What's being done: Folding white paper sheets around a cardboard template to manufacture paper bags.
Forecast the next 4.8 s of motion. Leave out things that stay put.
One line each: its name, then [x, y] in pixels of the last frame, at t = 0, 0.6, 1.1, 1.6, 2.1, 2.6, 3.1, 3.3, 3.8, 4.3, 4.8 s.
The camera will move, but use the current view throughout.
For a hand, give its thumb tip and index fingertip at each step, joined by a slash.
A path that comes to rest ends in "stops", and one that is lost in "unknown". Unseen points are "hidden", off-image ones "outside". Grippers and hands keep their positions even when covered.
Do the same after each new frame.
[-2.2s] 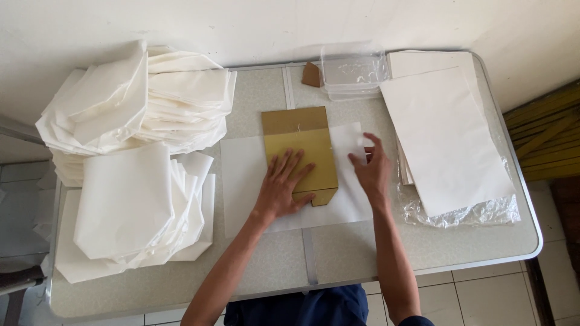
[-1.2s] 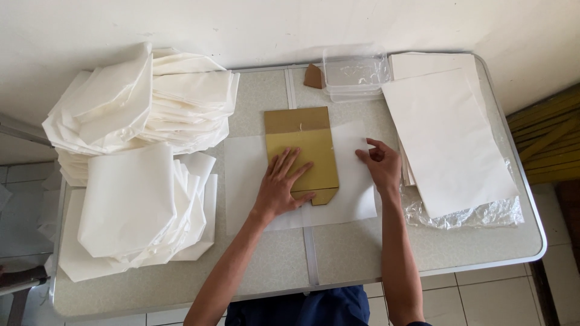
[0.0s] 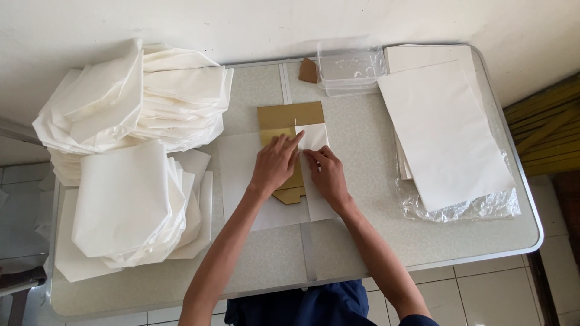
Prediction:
white paper sheet: [279, 179] [280, 177] [279, 176] [280, 176] [278, 176] [285, 174] [301, 171] stops
left hand: [298, 151]/[304, 134] [308, 137]/[320, 132] [318, 143]/[320, 130] [318, 145]/[321, 131] [238, 156]/[215, 152] [256, 159]/[237, 133] [296, 157]/[294, 144] [302, 166]/[296, 144] [300, 165]/[299, 141] stops
right hand: [311, 157]/[306, 151] [321, 141]/[334, 120] [328, 196]/[345, 150] [340, 175]/[339, 153] [313, 163]/[309, 155] [319, 163]/[305, 150] [319, 163]/[305, 149] [319, 163]/[305, 150] [318, 163]/[305, 151] [319, 161]/[305, 153] [295, 168]/[294, 144]

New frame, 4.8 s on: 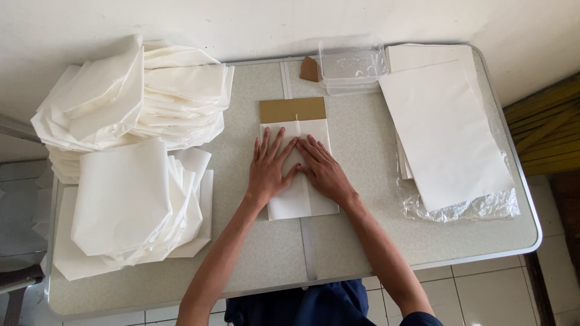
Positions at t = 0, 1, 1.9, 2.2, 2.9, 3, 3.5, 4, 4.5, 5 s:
left hand: [299, 166]/[298, 138] [301, 169]/[299, 137] [297, 223]/[297, 192] [297, 219]/[295, 190] [299, 221]/[298, 185] [299, 220]/[298, 185] [296, 197]/[298, 183] [297, 182]/[300, 181] [293, 178]/[299, 178] [286, 180]/[298, 182]
right hand: [295, 168]/[295, 144] [293, 170]/[292, 143] [295, 170]/[295, 148] [317, 220]/[308, 182] [326, 210]/[307, 184] [327, 208]/[306, 183] [317, 201]/[304, 176] [306, 187]/[300, 163] [323, 200]/[308, 176] [318, 193]/[308, 178]

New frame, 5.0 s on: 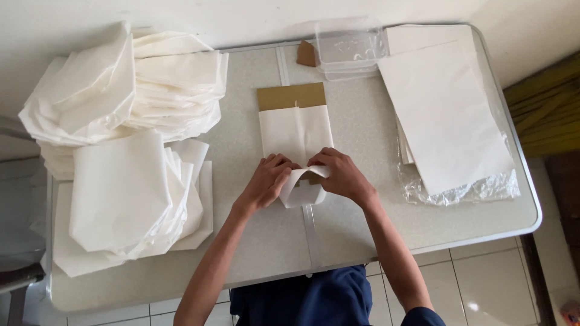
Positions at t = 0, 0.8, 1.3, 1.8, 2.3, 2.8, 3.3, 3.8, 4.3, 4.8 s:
left hand: [288, 169]/[300, 171] [294, 170]/[293, 166] [294, 163]/[289, 163] [295, 164]/[288, 163] [286, 170]/[288, 161] [288, 163]/[287, 155] [287, 167]/[281, 146] [277, 166]/[281, 149] [278, 161]/[284, 147] [281, 163]/[286, 142]
right hand: [320, 181]/[310, 167] [320, 177]/[316, 141] [315, 161]/[313, 161] [312, 159]/[312, 158] [312, 161]/[314, 153] [318, 160]/[320, 156] [314, 156]/[316, 158] [316, 156]/[316, 156] [315, 157]/[316, 157] [314, 152]/[317, 153]

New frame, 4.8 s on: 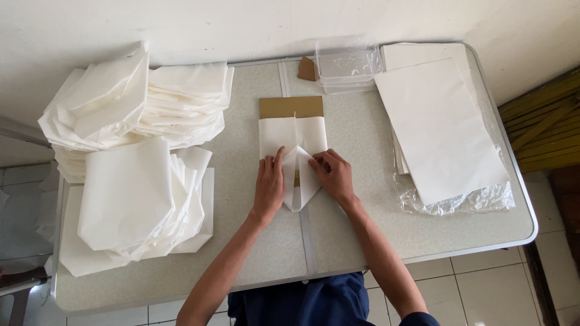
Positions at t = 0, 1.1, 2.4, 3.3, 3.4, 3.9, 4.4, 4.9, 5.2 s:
left hand: [279, 169]/[284, 149] [289, 172]/[306, 158] [288, 160]/[287, 161] [308, 210]/[294, 157] [308, 212]/[294, 157] [315, 194]/[294, 155] [304, 171]/[295, 155] [297, 151]/[299, 135] [302, 147]/[300, 139]
right hand: [310, 159]/[313, 160] [312, 158]/[314, 159] [319, 162]/[299, 140] [319, 157]/[297, 141] [319, 158]/[297, 142] [319, 159]/[298, 142] [319, 157]/[301, 141] [305, 167]/[302, 158] [289, 178]/[293, 162]

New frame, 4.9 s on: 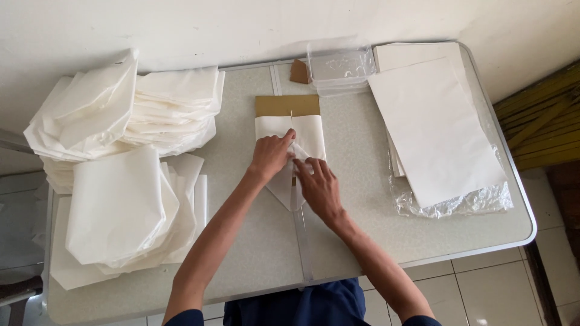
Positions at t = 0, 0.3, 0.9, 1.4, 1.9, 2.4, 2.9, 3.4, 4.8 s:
left hand: [290, 155]/[292, 139] [295, 152]/[293, 143] [298, 151]/[297, 143] [299, 150]/[293, 143] [297, 149]/[291, 139] [300, 150]/[298, 143] [298, 146]/[296, 143] [293, 145]/[292, 143] [287, 156]/[286, 147]
right hand: [298, 172]/[296, 163] [282, 183]/[286, 167] [284, 182]/[288, 165] [285, 181]/[289, 166] [285, 180]/[290, 167] [284, 178]/[289, 166] [284, 179]/[287, 165] [285, 179]/[287, 163] [293, 174]/[291, 161]

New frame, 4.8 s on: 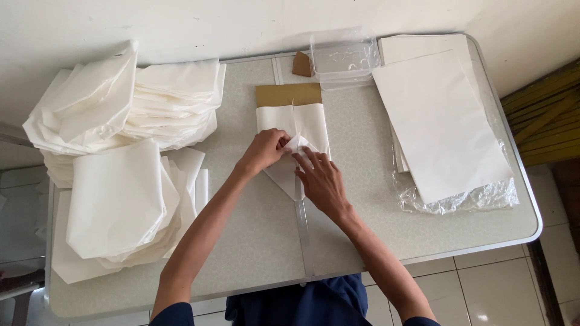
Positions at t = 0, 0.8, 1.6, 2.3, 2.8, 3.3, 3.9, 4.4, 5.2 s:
left hand: [290, 151]/[289, 142] [286, 155]/[291, 154] [290, 180]/[289, 170] [293, 183]/[291, 173] [293, 203]/[291, 179] [292, 174]/[290, 176] [294, 168]/[290, 168] [291, 168]/[287, 152] [288, 174]/[292, 169]
right hand: [296, 170]/[294, 156] [310, 155]/[311, 151] [310, 165]/[307, 164] [316, 179]/[297, 167] [310, 187]/[296, 166] [302, 178]/[296, 161] [302, 170]/[302, 165] [300, 167]/[307, 135] [307, 171]/[304, 169]

